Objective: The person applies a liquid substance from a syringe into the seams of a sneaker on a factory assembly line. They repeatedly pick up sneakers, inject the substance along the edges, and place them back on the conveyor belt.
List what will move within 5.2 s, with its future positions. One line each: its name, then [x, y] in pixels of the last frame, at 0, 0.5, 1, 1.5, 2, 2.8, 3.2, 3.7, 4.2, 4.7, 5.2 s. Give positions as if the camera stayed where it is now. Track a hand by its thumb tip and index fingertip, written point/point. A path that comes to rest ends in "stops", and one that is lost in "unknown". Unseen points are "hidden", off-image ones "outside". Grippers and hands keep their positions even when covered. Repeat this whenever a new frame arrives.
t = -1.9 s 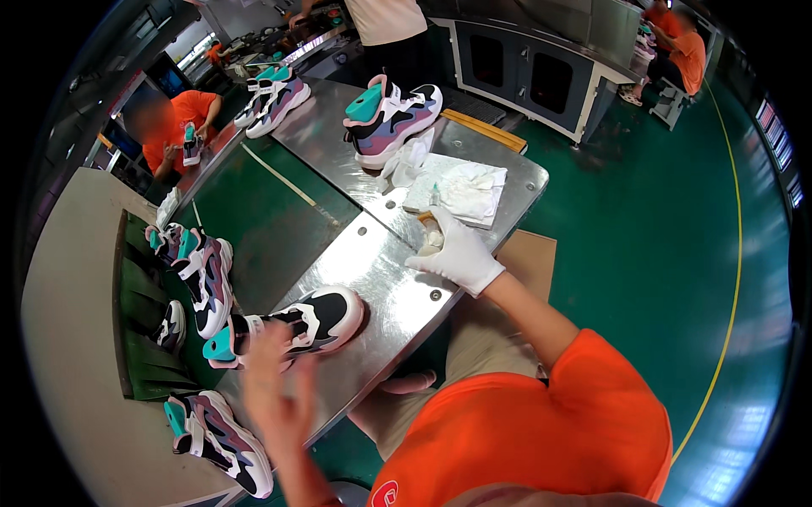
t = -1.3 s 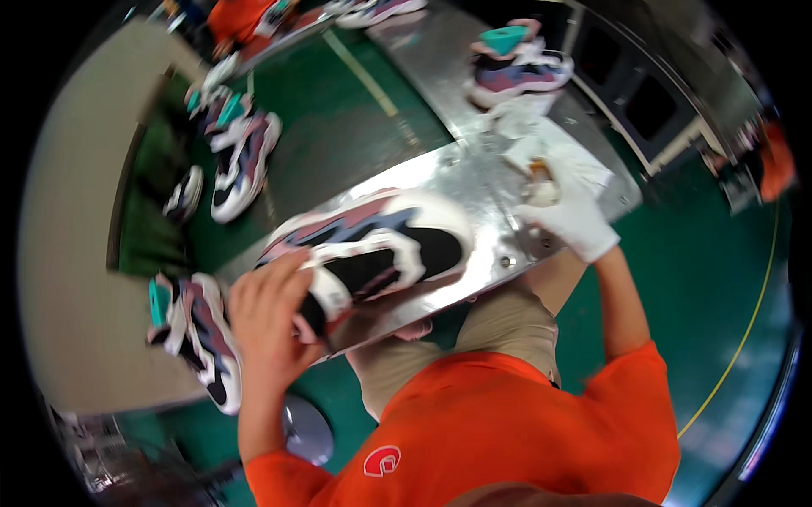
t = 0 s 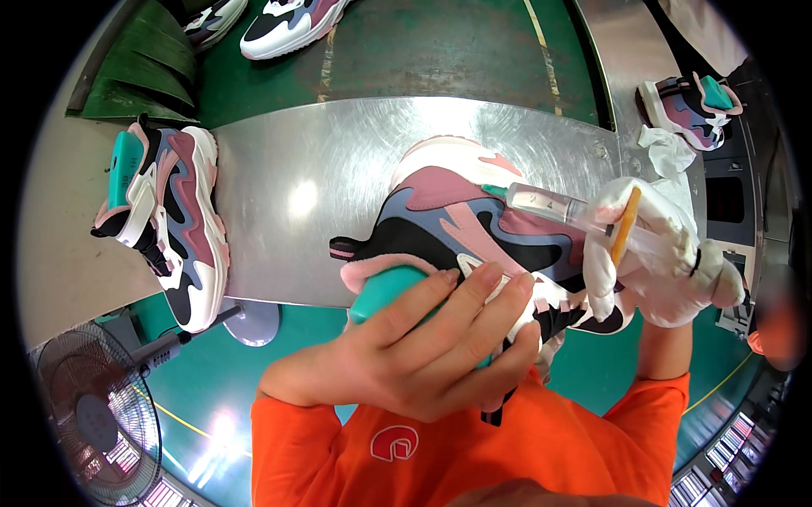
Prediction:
white, black and purple sneaker: [463, 241] [462, 233] [474, 238] [493, 250] [510, 254] [527, 262] [540, 265] [546, 254] [550, 254] [549, 252] [591, 248]
clear syringe with green tip: [577, 215] [578, 214] [603, 226] [632, 242] [642, 259] [669, 285] [672, 301] [655, 293] [638, 302] [665, 323] [646, 319]
left hand: [500, 335]/[513, 335] [503, 337]/[511, 334] [486, 327]/[504, 334] [470, 320]/[499, 330] [470, 322]/[492, 322] [463, 317]/[487, 316] [475, 327]/[486, 312] [506, 327]/[500, 313] [508, 325]/[506, 311] [500, 323]/[515, 311] [538, 307]/[563, 252]
right hand: [720, 303]/[605, 214] [739, 287]/[605, 225] [727, 263]/[631, 215] [759, 316]/[720, 270] [745, 311]/[725, 309] [741, 323]/[682, 303] [738, 346]/[672, 303] [694, 343]/[683, 323] [669, 359]/[673, 329] [685, 379]/[661, 315] [625, 418]/[644, 324]

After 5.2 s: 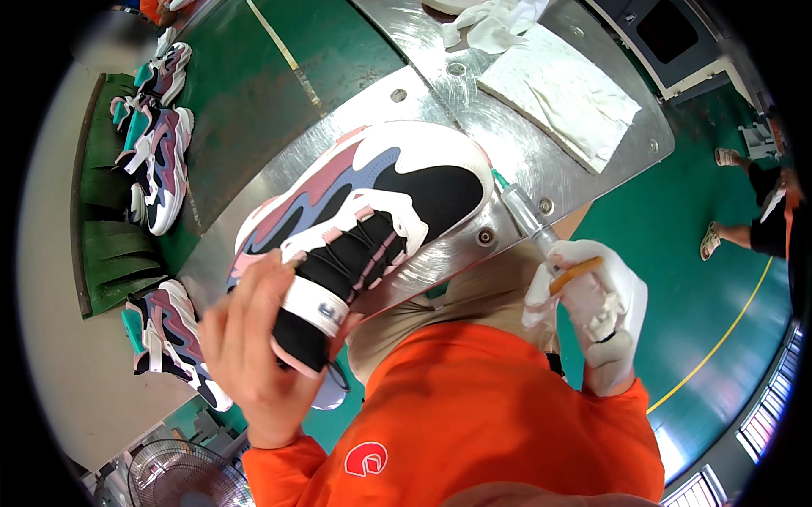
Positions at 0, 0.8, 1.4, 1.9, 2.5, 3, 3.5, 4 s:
white, black and purple sneaker: [355, 228] [353, 167] [339, 164] [371, 216] [370, 219] [374, 231] [373, 232] [381, 227]
clear syringe with green tip: [548, 241] [506, 217] [509, 204] [594, 164] [588, 158] [578, 216] [567, 208] [575, 200]
left hand: [348, 309]/[283, 268] [288, 194]/[264, 147] [269, 166]/[257, 127] [356, 304]/[297, 255] [349, 309]/[297, 265] [360, 319]/[315, 295] [362, 316]/[321, 294] [367, 313]/[324, 287]
right hand: [581, 389]/[555, 248] [509, 354]/[505, 258] [516, 348]/[509, 230] [545, 282]/[585, 198] [572, 245]/[581, 152] [617, 297]/[591, 191] [615, 294]/[586, 185] [628, 289]/[596, 174]

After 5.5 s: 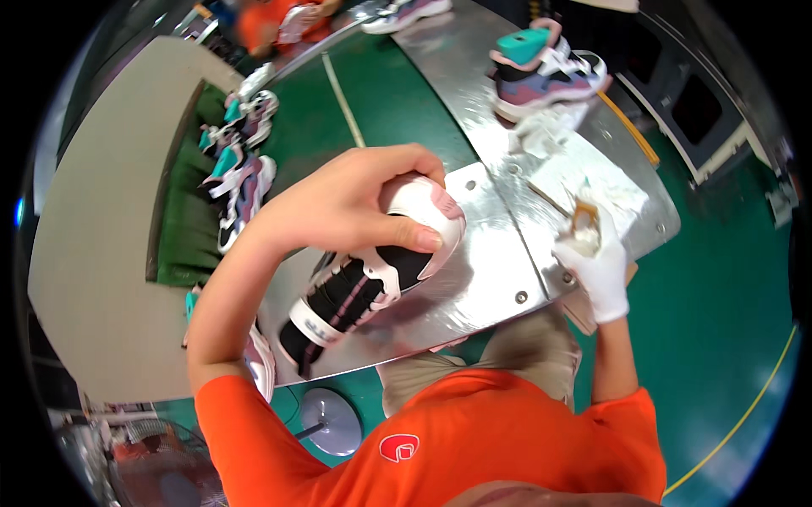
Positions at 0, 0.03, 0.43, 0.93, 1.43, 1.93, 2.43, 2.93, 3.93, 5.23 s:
white, black and purple sneaker: [374, 273] [363, 275] [341, 315] [341, 297] [327, 291] [345, 286] [386, 301] [401, 313] [422, 314] [392, 291]
clear syringe with green tip: [585, 218] [584, 222] [522, 239] [385, 211] [404, 180] [385, 193] [427, 222] [506, 250] [589, 310] [583, 311]
left hand: [433, 250]/[435, 194] [411, 253]/[411, 187] [286, 269]/[284, 202] [287, 241]/[295, 173] [264, 240]/[285, 177] [251, 235]/[270, 191] [269, 241]/[288, 207] [270, 237]/[302, 217] [280, 232]/[306, 218] [291, 227]/[311, 224]
right hand: [549, 253]/[571, 205] [553, 258]/[570, 211] [662, 351]/[538, 231] [627, 314]/[394, 175] [513, 165]/[436, 131] [475, 180]/[415, 171] [542, 189]/[455, 193] [595, 238]/[528, 225] [649, 329]/[611, 279] [649, 392]/[643, 362]

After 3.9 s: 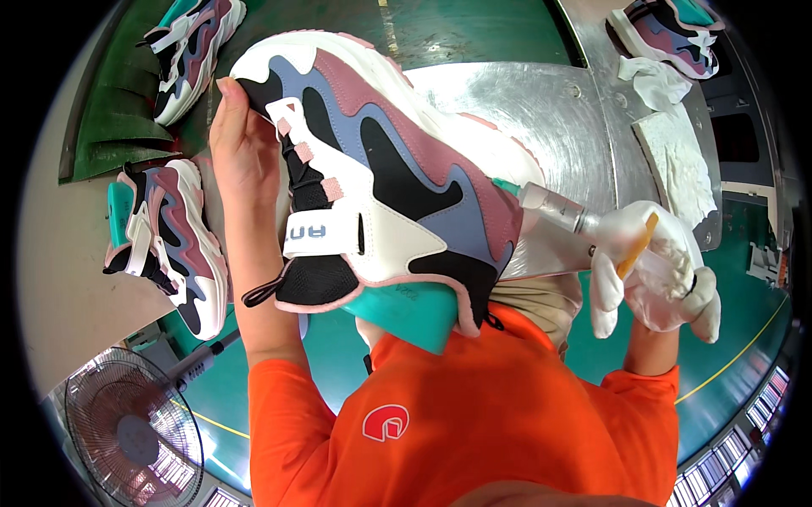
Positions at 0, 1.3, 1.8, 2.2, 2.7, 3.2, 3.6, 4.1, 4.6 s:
white, black and purple sneaker: [387, 184] [348, 155] [349, 183] [348, 187] [370, 200] [417, 218] [437, 219] [439, 182] [435, 167]
clear syringe with green tip: [586, 222] [571, 218] [551, 220] [575, 206] [587, 212] [585, 226] [585, 246] [622, 220] [549, 164]
left hand: [224, 85]/[258, 67] [237, 80]/[261, 77] [257, 242]/[267, 227] [263, 270]/[273, 246] [312, 310]/[333, 290] [420, 353]/[419, 320] [436, 350]/[436, 321] [405, 252]/[356, 179] [449, 159]/[406, 102]
right hand: [643, 265]/[614, 200] [624, 323]/[621, 291] [604, 351]/[599, 321] [606, 338]/[579, 213] [605, 315]/[573, 224] [622, 257]/[572, 213] [587, 351]/[576, 236] [559, 305]/[615, 214] [518, 227]/[547, 184]

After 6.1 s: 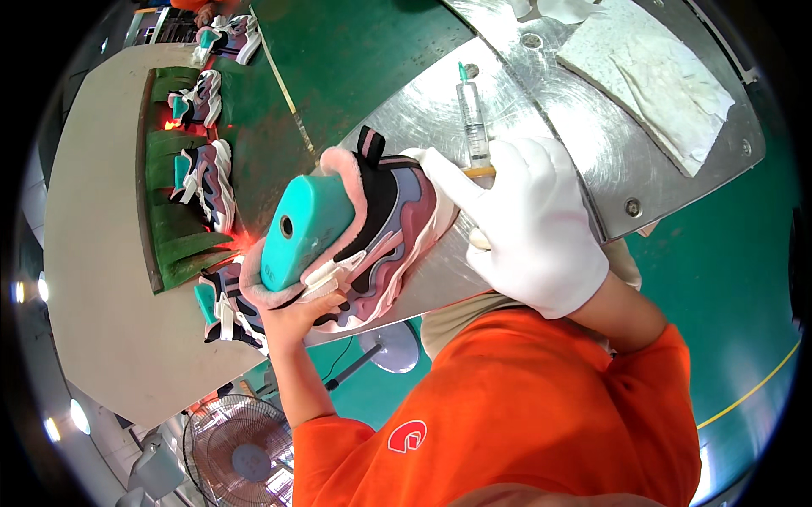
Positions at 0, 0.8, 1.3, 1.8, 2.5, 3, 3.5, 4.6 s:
white, black and purple sneaker: [355, 241] [371, 262] [375, 261] [379, 258] [353, 241] [284, 207] [288, 177] [253, 120]
clear syringe with green tip: [475, 137] [591, 145] [537, 235] [545, 208] [560, 186] [630, 138] [633, 139] [628, 124]
left hand: [336, 286]/[282, 237] [332, 307]/[328, 291] [326, 312]/[318, 293] [329, 309]/[321, 292] [358, 305]/[302, 279] [263, 254]/[248, 223] [255, 208]/[248, 181] [229, 111]/[225, 116]
right hand: [487, 219]/[440, 153] [565, 243]/[579, 123] [632, 344]/[533, 225] [635, 328]/[556, 206] [534, 290]/[550, 164] [577, 188]/[629, 112] [585, 191]/[633, 115] [574, 176]/[626, 100]

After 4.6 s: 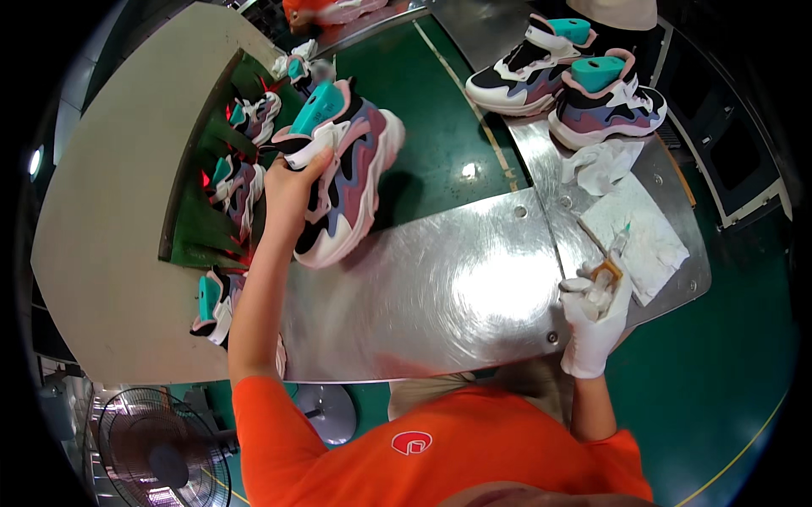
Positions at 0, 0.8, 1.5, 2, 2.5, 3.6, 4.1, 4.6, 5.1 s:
clear syringe with green tip: [608, 269] [627, 203] [612, 274] [607, 255] [658, 252] [608, 286] [441, 292] [425, 290] [479, 286]
white, black and purple sneaker: [523, 72] [523, 72] [534, 75] [392, 244] [406, 327] [410, 338] [378, 331] [377, 324] [390, 322]
left hand: [328, 151]/[313, 151] [594, 180]/[604, 167] [548, 77]/[533, 57] [406, 238]/[366, 227] [516, 408]/[517, 364] [401, 376]/[411, 367] [407, 389]/[413, 369] [407, 381]/[410, 362] [416, 372]/[413, 362]
right hand: [563, 299]/[611, 252] [649, 204]/[621, 190] [557, 317]/[608, 267] [582, 285]/[609, 243] [636, 270]/[661, 243] [648, 335]/[618, 271] [562, 332]/[456, 288] [495, 306]/[433, 286] [538, 274]/[503, 284]

